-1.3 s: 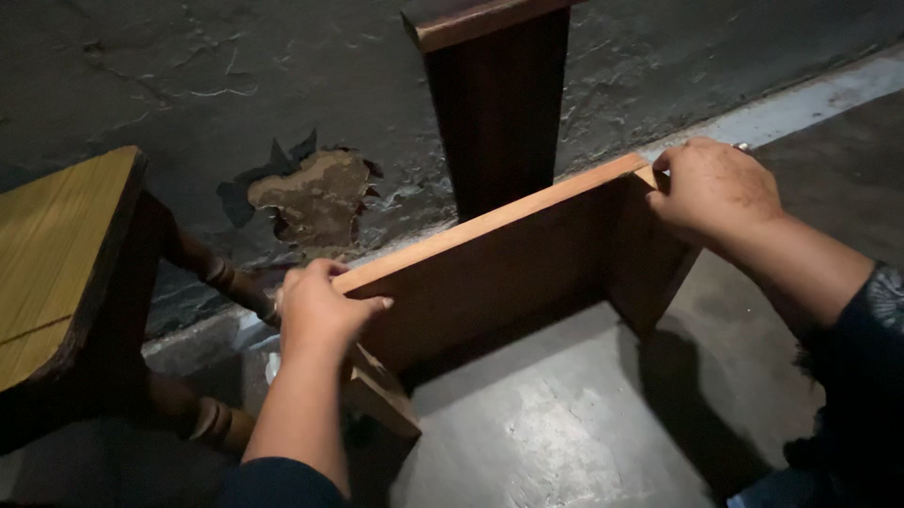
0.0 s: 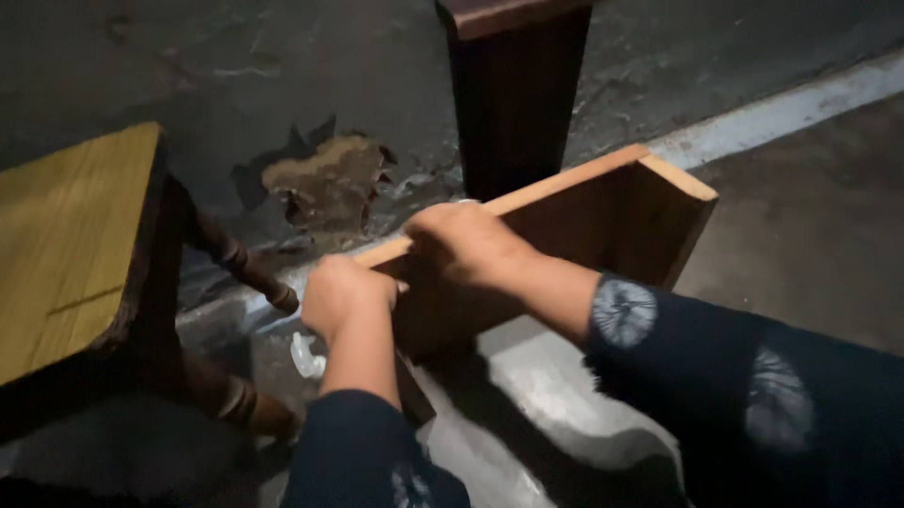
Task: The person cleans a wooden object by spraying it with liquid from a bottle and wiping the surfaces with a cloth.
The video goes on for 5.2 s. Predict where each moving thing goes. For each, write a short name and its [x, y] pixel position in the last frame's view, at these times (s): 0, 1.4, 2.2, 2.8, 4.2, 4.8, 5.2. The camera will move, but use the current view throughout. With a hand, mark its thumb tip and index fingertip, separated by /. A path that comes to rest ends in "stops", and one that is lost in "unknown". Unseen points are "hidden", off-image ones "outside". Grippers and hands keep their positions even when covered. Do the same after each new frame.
small light wooden stool: [523, 261] [508, 272] [505, 276] [541, 250] [512, 264] [555, 250] [518, 267]
small grey-brown cloth: hidden hidden [545, 189] hidden [541, 193] [582, 177] [608, 166]
left hand: [402, 288]/[358, 283] [409, 285]/[359, 285] [410, 299]/[372, 294] [385, 281]/[372, 288] [373, 275]/[362, 294] [364, 280]/[359, 305] [369, 283]/[356, 302]
right hand: [439, 257]/[419, 235] [567, 179]/[558, 168] [560, 191]/[534, 166] [417, 272]/[377, 250] [561, 192]/[524, 171] [456, 271]/[416, 235] [627, 166]/[616, 142]

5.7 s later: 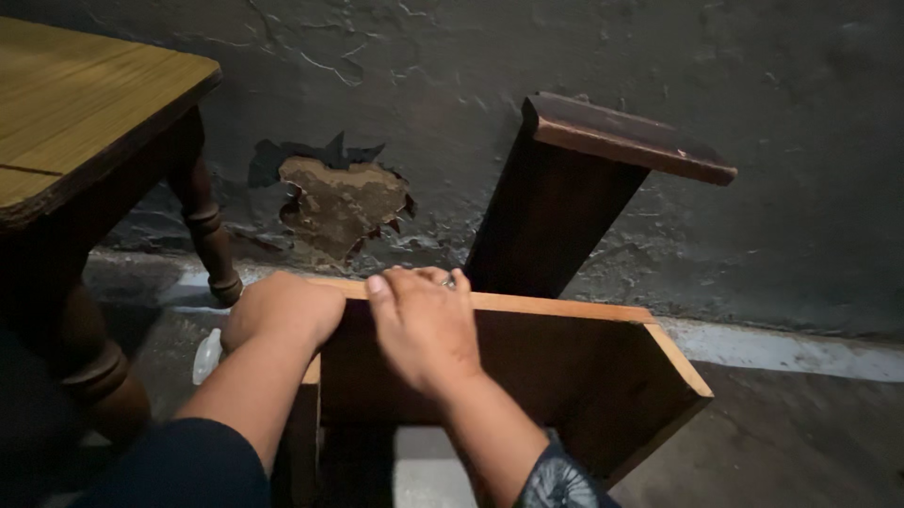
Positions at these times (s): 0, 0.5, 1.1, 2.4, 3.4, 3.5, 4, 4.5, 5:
small light wooden stool: [494, 367] [469, 362] [473, 363] [522, 370] [535, 369] [507, 363] [471, 362] [493, 372] [499, 374]
small grey-brown cloth: [592, 308] [586, 303] [650, 318] hidden hidden hidden [544, 306] [338, 282] [318, 349]
left hand: [318, 299]/[298, 308] [317, 290]/[298, 298] [314, 294]/[302, 296] [325, 293]/[309, 294] [323, 292]/[312, 297] [325, 290]/[312, 297] [333, 297]/[321, 305] [331, 254]/[356, 287] [341, 265]/[359, 285]
right hand: [385, 284]/[394, 278] [598, 284]/[599, 300] [638, 321]/[641, 329] [422, 297]/[449, 270] [452, 299]/[452, 263] [413, 299]/[411, 262] [555, 282]/[564, 294] [341, 290]/[349, 243] [327, 384]/[325, 342]

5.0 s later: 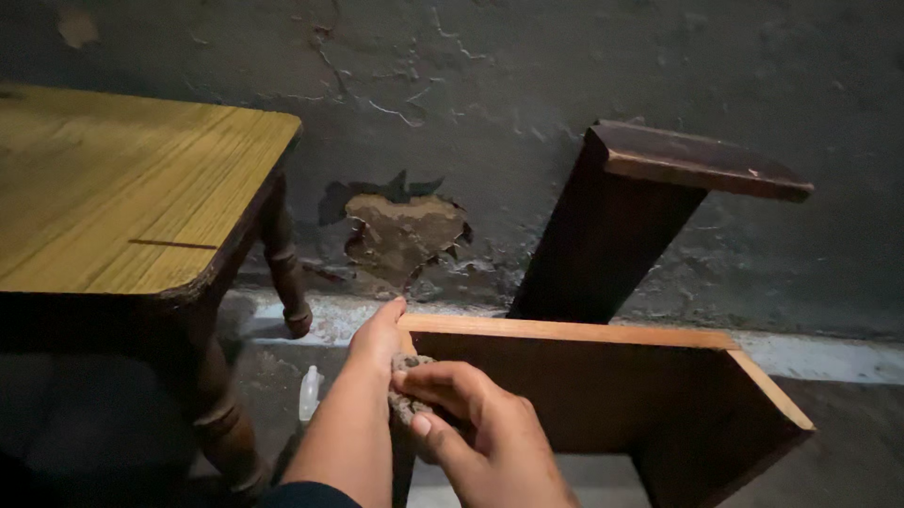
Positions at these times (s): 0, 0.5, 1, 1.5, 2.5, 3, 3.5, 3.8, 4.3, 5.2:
small light wooden stool: [565, 395] [558, 393] [558, 397] [576, 398] [545, 397] [546, 393] [537, 392] [538, 392] [536, 410] [536, 471]
small grey-brown cloth: [407, 391] [404, 382] [411, 371] [444, 329] hidden hidden hidden hidden hidden hidden
left hand: [401, 296]/[418, 313] [400, 295]/[424, 322] [410, 301]/[411, 329] [428, 301]/[412, 328] [424, 302]/[412, 329] [421, 303]/[380, 325] [417, 310]/[368, 330] [420, 370]/[372, 342] [408, 395]/[368, 376] [412, 398]/[390, 393]
right hand: [420, 426]/[411, 383] [406, 358]/[418, 354] [420, 335]/[427, 330] [462, 324]/[460, 318] [571, 353]/[570, 299] [752, 379]/[725, 331] [707, 439]/[748, 425] [690, 429]/[713, 421] [722, 411]/[754, 404] [688, 424]/[705, 373]

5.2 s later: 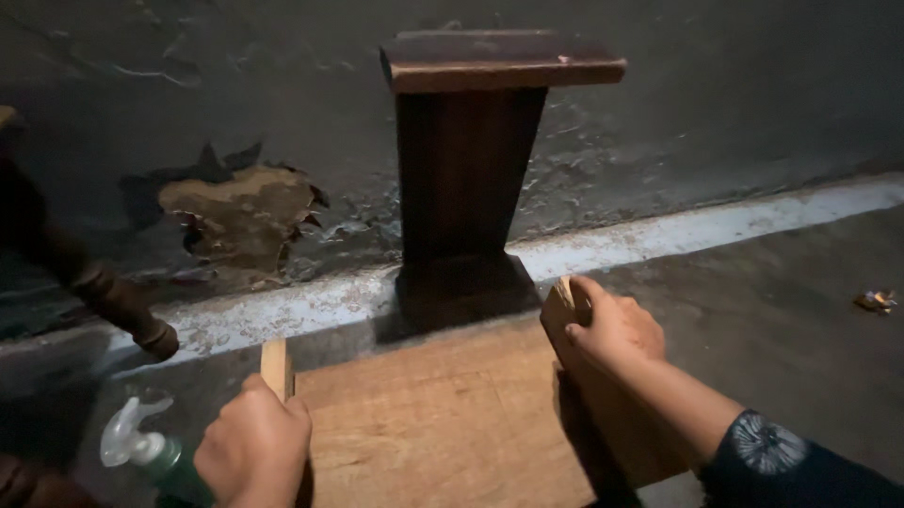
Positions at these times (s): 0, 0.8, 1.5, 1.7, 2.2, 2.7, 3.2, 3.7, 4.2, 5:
small light wooden stool: [445, 423] [438, 435] [415, 423] stops
small grey-brown cloth: hidden hidden [456, 395] [451, 394] [454, 398] [454, 400] [450, 409] [446, 409] [384, 436] [340, 410]
green spray bottle with clear trigger: [158, 454] [158, 454] [158, 454] [184, 426] [251, 421] [355, 432] [311, 415] [293, 414] [295, 405] [298, 412]
left hand: [287, 400]/[263, 403] [306, 414]/[278, 421] [225, 413]/[111, 402] [214, 403]/[183, 400] [293, 401]/[277, 406] [385, 446]/[353, 460] [361, 405]/[322, 437] [344, 393]/[308, 425] [316, 411]/[302, 400] [315, 420]/[310, 399]
right hand: [570, 333]/[579, 278] [550, 328]/[552, 285] [444, 406]/[446, 367] [444, 405]/[446, 368] [447, 407]/[447, 372] [440, 409]/[448, 378] [442, 412]/[449, 386] [441, 406]/[453, 380] [417, 485]/[390, 438] [361, 425]/[343, 409]

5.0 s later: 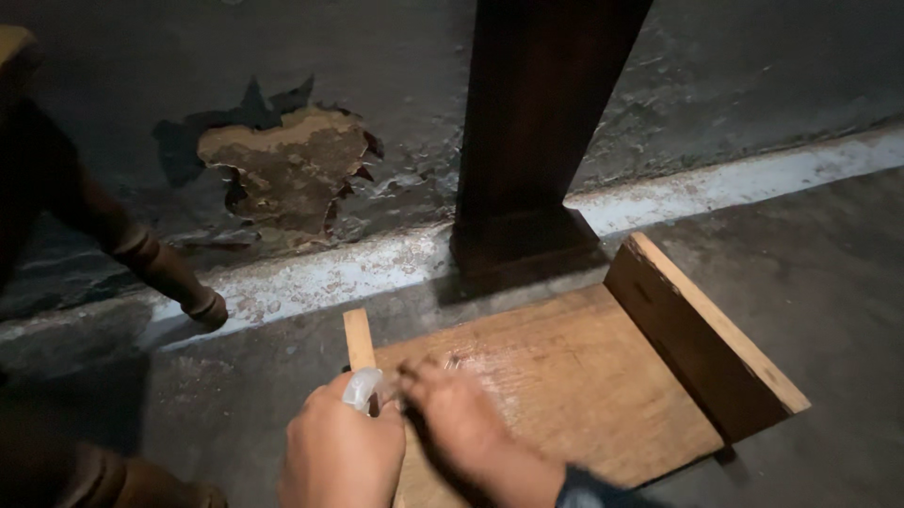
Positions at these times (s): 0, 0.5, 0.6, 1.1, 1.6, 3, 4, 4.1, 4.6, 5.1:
small grey-brown cloth: [395, 384] [493, 368] [435, 421] [519, 385] [489, 364] [488, 382] [543, 367] [523, 370] [457, 400] [438, 438]
green spray bottle with clear trigger: [363, 392] [379, 384] [395, 387] [415, 407] [391, 401] [473, 440] [468, 451] [459, 442] [388, 464] [401, 463]
left hand: [384, 401]/[373, 377] [396, 389]/[384, 374] [410, 398]/[398, 383] [447, 424]/[409, 430] [410, 405]/[381, 416] [509, 416]/[476, 444] [504, 402]/[486, 444] [495, 392]/[486, 427] [404, 372]/[409, 396] [408, 372]/[412, 397]
right hand: [420, 400]/[398, 382] [509, 378]/[505, 379] [453, 445]/[453, 435] [549, 404]/[537, 376] [507, 382]/[508, 357] [514, 417]/[504, 367] [562, 385]/[569, 371] [542, 396]/[556, 368] [486, 422]/[466, 396] [465, 464]/[445, 440]

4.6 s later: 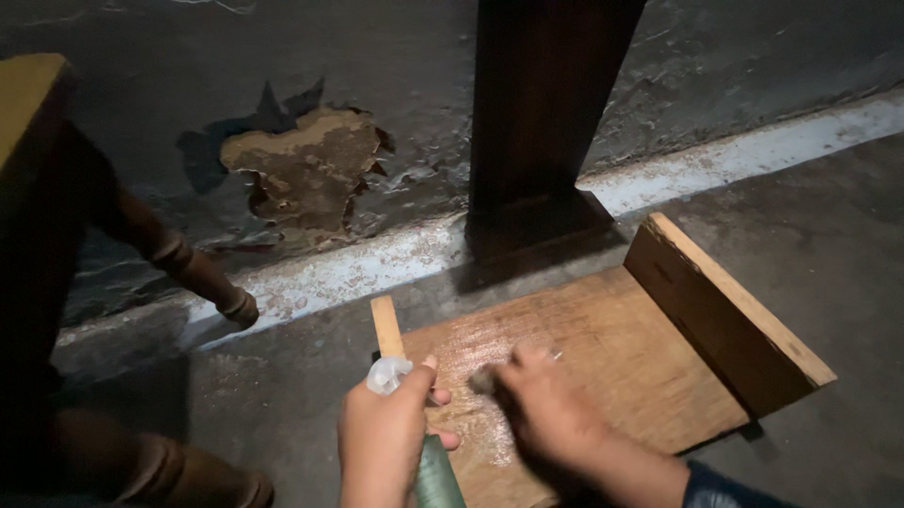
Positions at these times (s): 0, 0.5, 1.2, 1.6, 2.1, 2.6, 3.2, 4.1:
small grey-brown cloth: [483, 381] [467, 419] [545, 322] [533, 359] [515, 413] [559, 412] [519, 421] [612, 396]
green spray bottle with clear trigger: [421, 444] [433, 443] [428, 442] [431, 445] [442, 464] [446, 466] [441, 468] [448, 475]
left hand: [430, 357]/[436, 380] [433, 356]/[439, 381] [424, 354]/[434, 377] [425, 365]/[442, 384] [430, 374]/[443, 387] [436, 379]/[448, 388] [435, 374]/[445, 389] [440, 381]/[451, 384]
right hand: [513, 401]/[492, 378] [495, 442]/[474, 420] [550, 349]/[540, 307] [433, 409]/[422, 418] [567, 431]/[516, 410] [580, 419]/[565, 392] [547, 396]/[545, 375] [632, 413]/[629, 400]

